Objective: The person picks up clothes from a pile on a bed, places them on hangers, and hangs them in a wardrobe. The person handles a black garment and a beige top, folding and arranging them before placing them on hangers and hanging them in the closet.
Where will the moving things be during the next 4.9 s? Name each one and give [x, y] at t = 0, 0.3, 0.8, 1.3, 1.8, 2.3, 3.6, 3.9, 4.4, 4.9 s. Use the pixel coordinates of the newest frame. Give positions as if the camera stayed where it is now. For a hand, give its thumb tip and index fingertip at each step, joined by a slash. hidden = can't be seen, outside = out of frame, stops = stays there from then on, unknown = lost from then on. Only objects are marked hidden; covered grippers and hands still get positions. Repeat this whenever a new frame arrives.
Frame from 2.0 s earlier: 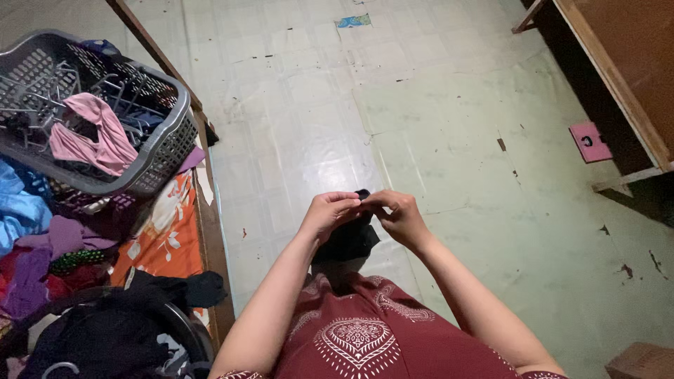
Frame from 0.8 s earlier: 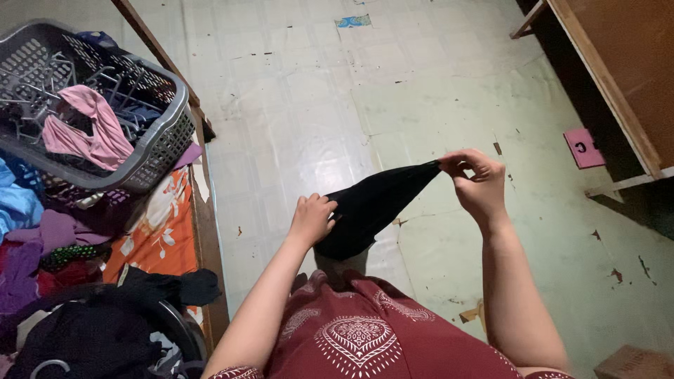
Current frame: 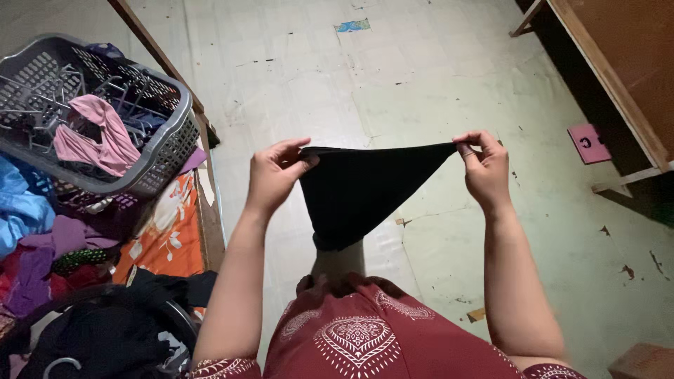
small black cloth: [361, 187] [360, 195] [362, 185] [349, 209] [352, 209] [361, 211] [337, 200] [326, 191] [306, 227] [258, 265]
left hand: [313, 162]/[310, 146] [298, 177]/[300, 170] [297, 125]/[300, 126] [363, 163]/[362, 161] [371, 175]/[355, 150] [381, 177]/[384, 175] [287, 179]/[316, 187] [284, 195]/[333, 210] [253, 229]/[293, 215] [189, 280]/[230, 242]
right hand: [460, 145]/[456, 141] [470, 160]/[468, 158] [449, 131]/[447, 122] [382, 170]/[377, 152] [378, 173]/[371, 162] [406, 155]/[374, 139] [365, 172]/[345, 178] [349, 146]/[337, 148] [303, 165]/[299, 172] [244, 190]/[249, 205]

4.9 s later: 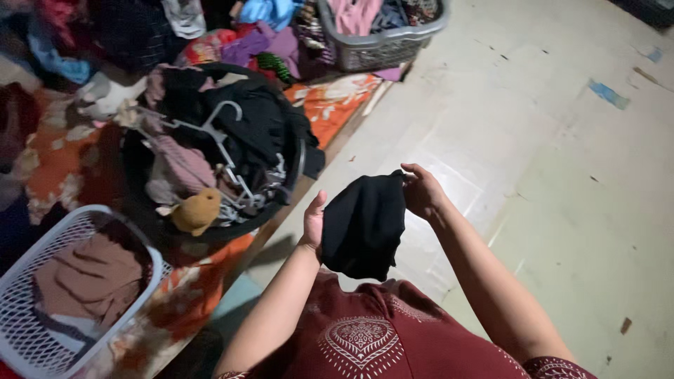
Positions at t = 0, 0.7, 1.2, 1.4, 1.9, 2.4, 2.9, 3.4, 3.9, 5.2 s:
small black cloth: [363, 226] [297, 205] [313, 192] [326, 183] [375, 172] [416, 139] [475, 132] [402, 152] [465, 153] [448, 121]
gray plastic hanger: [211, 135] [211, 135] [266, 73] [305, 21] [550, 55] outside outside outside outside outside
left hand: [320, 190]/[365, 192] [247, 198]/[284, 188] [276, 182]/[296, 176] [289, 172]/[313, 167] [339, 138]/[374, 140] [463, 166]/[457, 153] [491, 162]/[489, 150] [486, 183]/[483, 175] [463, 139]/[451, 95] [420, 78]/[424, 81]
right hand: [403, 163]/[394, 177] [305, 147]/[301, 145] [306, 136]/[300, 129] [331, 111]/[330, 93] [482, 121]/[477, 101] [495, 146]/[478, 166] [473, 149]/[468, 171] [508, 133]/[493, 151] [554, 121]/[536, 142] [574, 131]/[554, 149]

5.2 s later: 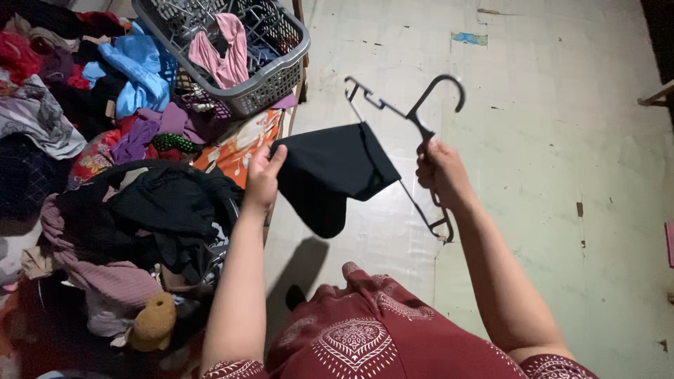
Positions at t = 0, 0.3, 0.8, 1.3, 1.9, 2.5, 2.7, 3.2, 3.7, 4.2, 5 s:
small black cloth: [329, 171] [340, 175] [349, 163] [338, 199] [314, 194] [306, 199] [297, 208] [265, 197] [282, 174] [295, 165] [308, 167]
gray plastic hanger: [416, 126] [411, 106] [373, 117] [361, 130] [349, 148] [326, 158] [320, 156] [312, 150] [319, 142] [326, 139] [343, 142]
crumpled black garment: [163, 205] [163, 205] [163, 205] [163, 205] [163, 205] [163, 205] [163, 205] [163, 205] [163, 205] [226, 179] [243, 184]
left hand: [282, 148]/[290, 146] [296, 175]/[291, 167] [347, 179]/[333, 149] [346, 172]/[346, 158] [292, 169]/[301, 161] [311, 188]/[306, 174] [288, 188]/[289, 178] [264, 219]/[249, 200] [248, 226]/[223, 214] [257, 218]/[242, 202] [219, 189]/[214, 178]
right hand: [430, 138]/[425, 158] [433, 119]/[427, 143] [395, 127]/[392, 152] [382, 137]/[386, 162] [374, 148]/[380, 171] [350, 156]/[355, 177] [345, 156]/[351, 177] [338, 151]/[341, 173] [341, 154]/[338, 169] [341, 156]/[339, 167] [354, 163]/[355, 170]

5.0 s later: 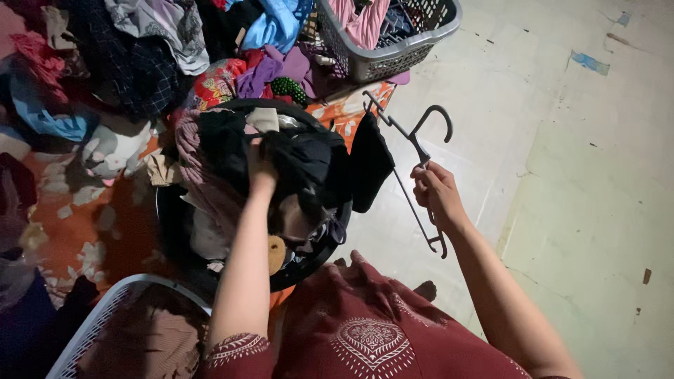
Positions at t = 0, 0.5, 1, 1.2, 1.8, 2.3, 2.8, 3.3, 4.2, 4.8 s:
small black cloth: [370, 160] [380, 135] [390, 137] [414, 133] [499, 167] [579, 203] [638, 197] [670, 133] [644, 21] outside
gray plastic hanger: [415, 145] [418, 147] [444, 156] [466, 161] [542, 200] [622, 240] outside outside outside outside
crumpled black garment: [303, 160] [333, 172] [435, 226] [476, 235] [623, 308] outside outside outside outside outside
left hand: [268, 152]/[266, 140] [299, 134]/[311, 126] [363, 165]/[383, 172] [387, 197]/[394, 190] [451, 234]/[455, 214] [527, 242]/[504, 252] [587, 274]/[581, 268] [605, 231]/[605, 222] [659, 125]/[656, 124] outside
right hand: [418, 171]/[417, 179] [400, 180]/[415, 179] [428, 192]/[444, 196] [447, 194]/[460, 203] [509, 227]/[519, 239] [583, 261]/[594, 272] [645, 238]/[657, 255] outside outside outside

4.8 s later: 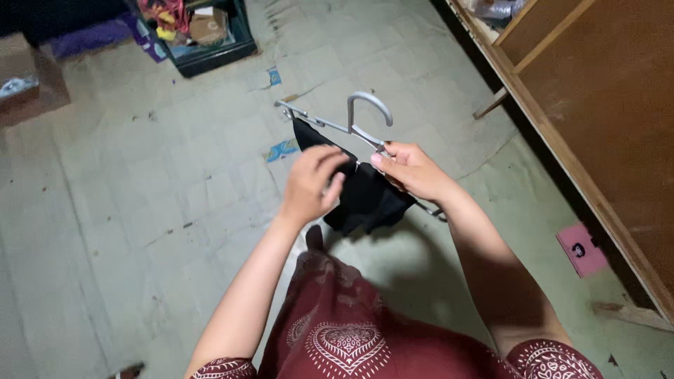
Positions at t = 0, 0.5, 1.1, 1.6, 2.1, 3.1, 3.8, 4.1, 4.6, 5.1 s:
small black cloth: [314, 142] [311, 51] outside outside outside outside outside outside outside outside
gray plastic hanger: [360, 136] [363, 17] outside outside outside outside outside outside outside outside
crumpled black garment: [374, 202] [368, 56] outside outside outside outside outside outside outside outside
left hand: [343, 177]/[344, 157] [323, 20]/[316, 21] outside outside outside outside outside outside outside outside
right hand: [377, 158]/[382, 173] [380, 31]/[378, 40] outside outside outside outside outside outside outside outside

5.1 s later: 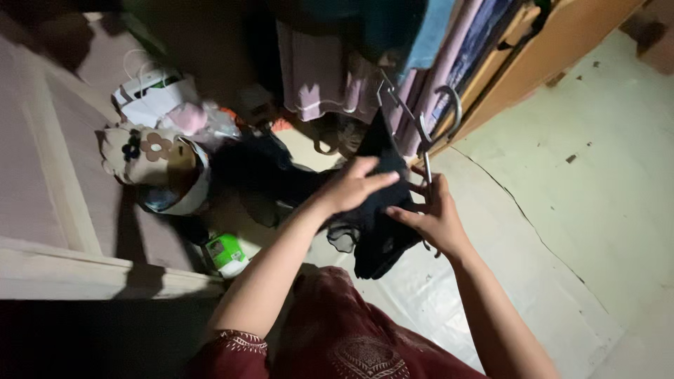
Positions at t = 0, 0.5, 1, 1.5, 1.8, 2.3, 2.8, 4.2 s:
small black cloth: [377, 139] [428, 119] [562, 111] outside outside hidden hidden [504, 154]
gray plastic hanger: [421, 139] [515, 115] outside outside outside outside hidden [611, 153]
crumpled black garment: [384, 251] [424, 201] [530, 181] [638, 238] [566, 294] [506, 265] hidden hidden
sheer black garment: [295, 187] [372, 223] [436, 212] [481, 236] [448, 216] [493, 187] [515, 169] [467, 255]
left hand: [396, 176]/[401, 175] [393, 237]/[389, 188] [376, 223]/[382, 204] [357, 202]/[356, 197] [384, 156]/[389, 139] [574, 138]/[630, 111] [559, 70]/[569, 36] [489, 290]/[474, 205]
right hand: [398, 208]/[416, 179] [476, 196]/[494, 173] [627, 191]/[670, 175] outside outside [556, 231]/[614, 214] [460, 215]/[489, 191] [521, 215]/[563, 209]

